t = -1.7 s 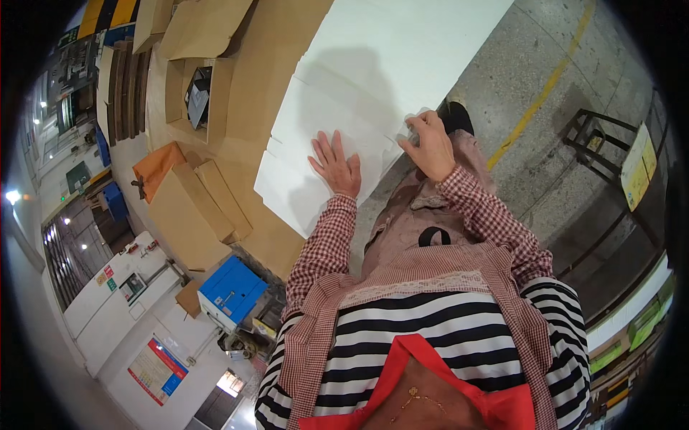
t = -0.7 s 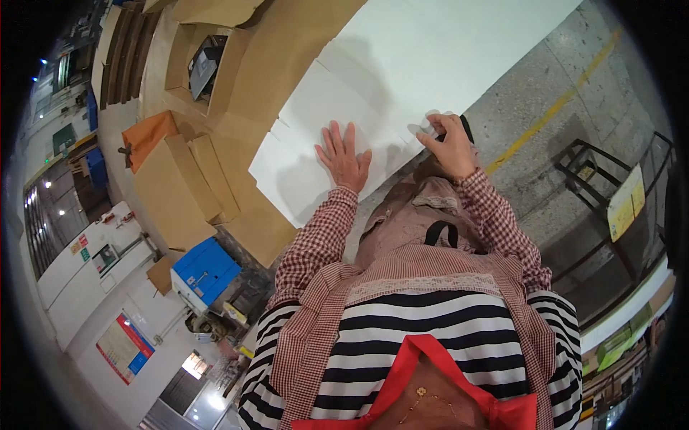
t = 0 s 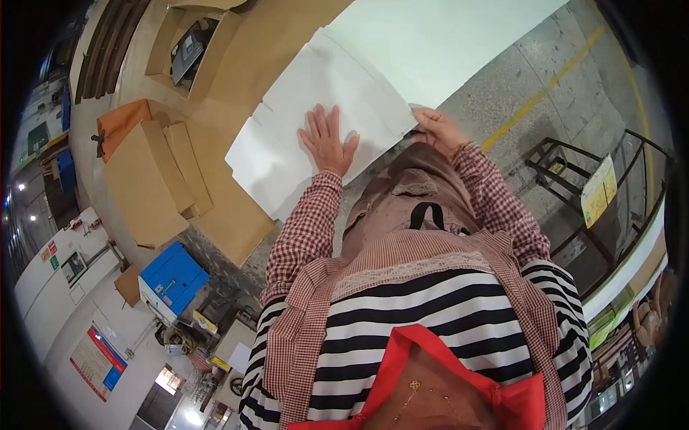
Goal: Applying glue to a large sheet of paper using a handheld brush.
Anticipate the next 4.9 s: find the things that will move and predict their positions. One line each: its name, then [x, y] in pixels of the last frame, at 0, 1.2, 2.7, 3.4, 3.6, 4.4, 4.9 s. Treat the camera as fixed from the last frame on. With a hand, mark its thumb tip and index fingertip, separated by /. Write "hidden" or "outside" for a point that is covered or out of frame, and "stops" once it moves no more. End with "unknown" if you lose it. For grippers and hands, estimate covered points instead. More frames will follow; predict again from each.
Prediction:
left hand: [359, 135]/[334, 108] [358, 141]/[335, 113] [358, 139]/[333, 113] [353, 138]/[333, 115] [356, 135]/[337, 110] [335, 107]/[313, 86] [341, 101]/[313, 78]
right hand: [417, 111]/[404, 113] [404, 106]/[412, 109] [400, 117]/[408, 116] [400, 120]/[408, 118] [407, 123]/[414, 118] [406, 132]/[409, 118] [412, 127]/[416, 114]

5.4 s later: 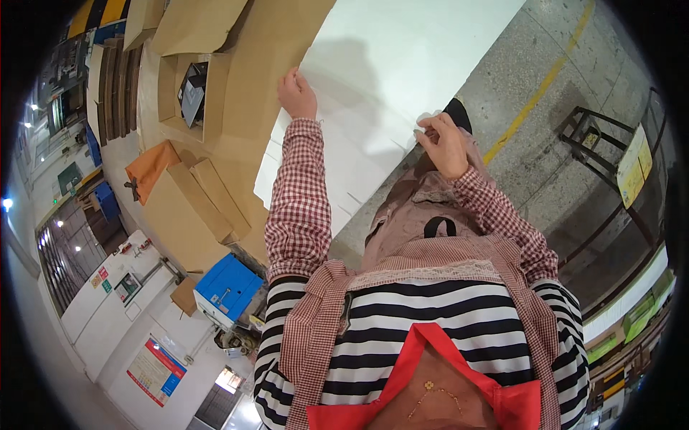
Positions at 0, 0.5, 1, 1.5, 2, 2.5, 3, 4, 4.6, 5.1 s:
white die-cut cardboard sheets: [336, 145] [342, 148] [341, 143] [318, 159] [327, 159] [326, 154] [332, 159] [328, 162] [323, 159] [329, 185]
left hand: [299, 72]/[296, 67] [293, 68]/[297, 67] [289, 66]/[290, 68] [373, 128]/[354, 113] [382, 116]/[365, 100] [374, 131]/[351, 142] [389, 152]/[393, 158] [393, 168]/[400, 167] [384, 171]/[391, 172] [394, 190]/[396, 192]
right hand: [418, 136]/[423, 126] [450, 108]/[409, 102] [468, 104]/[442, 107] [488, 48]/[474, 40] [456, 33]/[441, 30] [318, 63]/[309, 53] [305, 57]/[300, 53] outside unknown

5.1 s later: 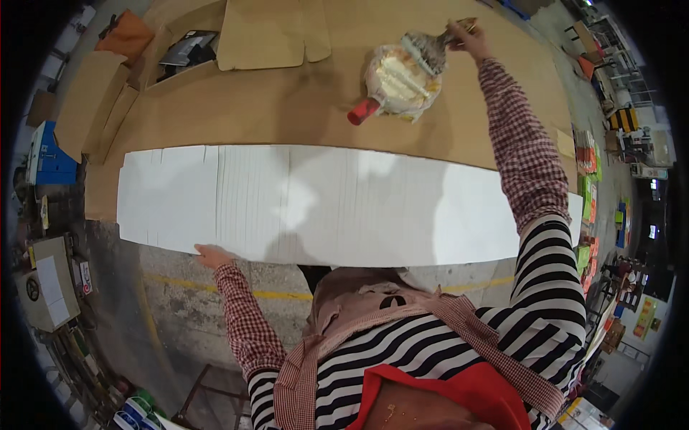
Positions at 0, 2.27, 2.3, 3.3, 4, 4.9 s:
white die-cut cardboard sheets: [172, 196] [183, 204] [183, 206] [179, 201] [179, 201] [185, 195]
wide glue brush: [436, 45] [278, 182] [267, 183] [261, 188] [251, 181] [305, 185]
left hand: [198, 246]/[199, 247] [204, 233]/[212, 234] [204, 234]/[212, 234] [204, 232]/[210, 235] [202, 231]/[213, 233] [207, 234]/[212, 235]
right hand: [449, 24]/[446, 26] [305, 162]/[303, 162] [292, 164]/[290, 163] [264, 185]/[270, 180] [257, 176]/[263, 173] [310, 179]/[315, 179]

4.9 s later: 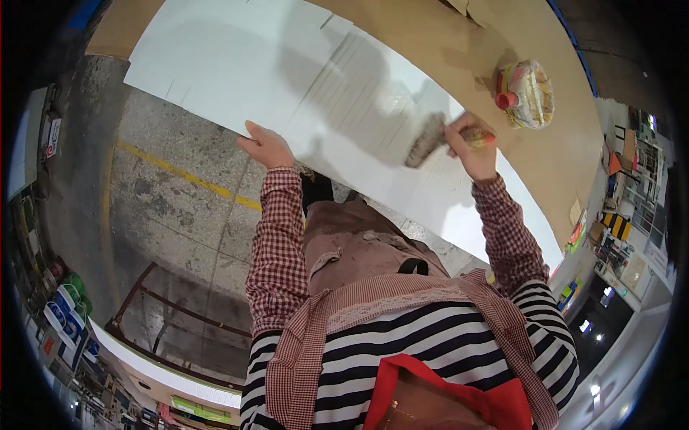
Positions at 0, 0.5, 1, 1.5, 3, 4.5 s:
white die-cut cardboard sheets: [239, 62] [237, 67] [240, 66] [235, 66] [236, 64] [248, 73]
wide glue brush: [441, 137] [397, 104] [376, 81] [365, 82] [364, 69] [327, 105]
right hand: [445, 133]/[450, 135] [407, 98]/[413, 103] [393, 71]/[396, 78] [378, 79]/[385, 83] [379, 60]/[382, 64] [330, 106]/[340, 105]

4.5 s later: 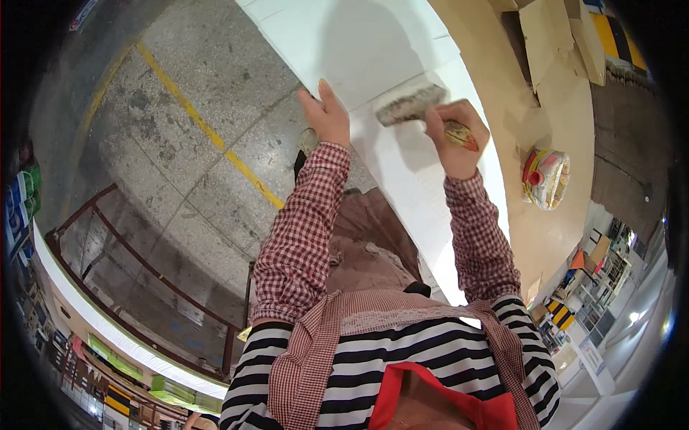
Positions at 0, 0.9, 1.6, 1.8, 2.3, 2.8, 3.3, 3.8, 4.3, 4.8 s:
white die-cut cardboard sheets: [347, 34] [353, 44] [350, 46] [348, 49] [347, 49] [351, 51] [347, 68] [345, 69] [346, 72] [352, 72]
wide glue brush: [424, 112] [416, 114] [422, 103] [443, 162] [461, 185] [483, 152] [444, 169] [458, 189] [460, 195] [442, 161]
left hand: [322, 80]/[316, 83] [324, 79]/[317, 80] [320, 77]/[315, 81] [315, 79]/[312, 83] [311, 73]/[309, 73] [322, 107]/[298, 101] [337, 112]/[310, 93] stops
right hand: [426, 115]/[436, 119] [421, 118]/[429, 121] [424, 113]/[433, 115] [443, 159]/[450, 161] [473, 184]/[476, 186] [519, 169]/[508, 161] [450, 170]/[455, 166] [460, 191]/[464, 192] [457, 201]/[462, 199] [447, 160]/[448, 162]

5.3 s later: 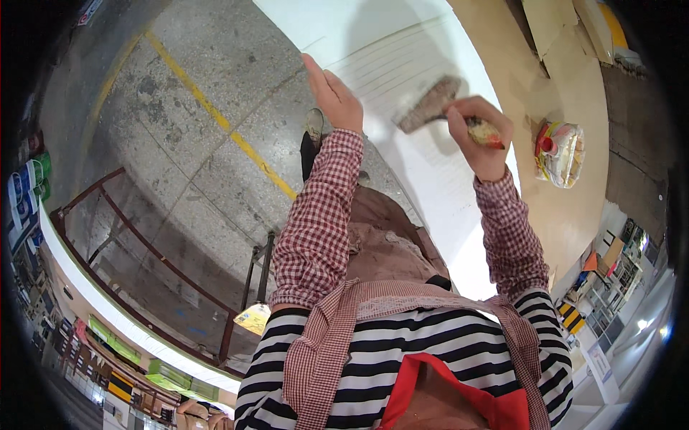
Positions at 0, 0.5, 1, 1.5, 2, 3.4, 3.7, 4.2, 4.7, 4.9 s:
white die-cut cardboard sheets: [344, 19] outside [331, 1] outside outside outside outside outside stops
wide glue brush: [444, 110] [448, 90] [415, 47] [440, 81] [468, 62] [457, 81] [440, 70] [455, 102] [432, 70] [411, 44]
left hand: [329, 72]/[303, 56] [337, 72]/[312, 56] [321, 41]/[314, 40] [319, 47]/[313, 51] [316, 47]/[309, 48] [316, 48]/[311, 46] [320, 46]/[315, 44] stops
right hand: [448, 116]/[454, 115] [457, 96]/[463, 99] [419, 58]/[425, 56] [446, 96]/[452, 95] [479, 70]/[480, 74] [457, 85]/[463, 86] [446, 81]/[450, 82] [456, 101]/[461, 103] [438, 80]/[446, 79] [415, 54]/[420, 54]

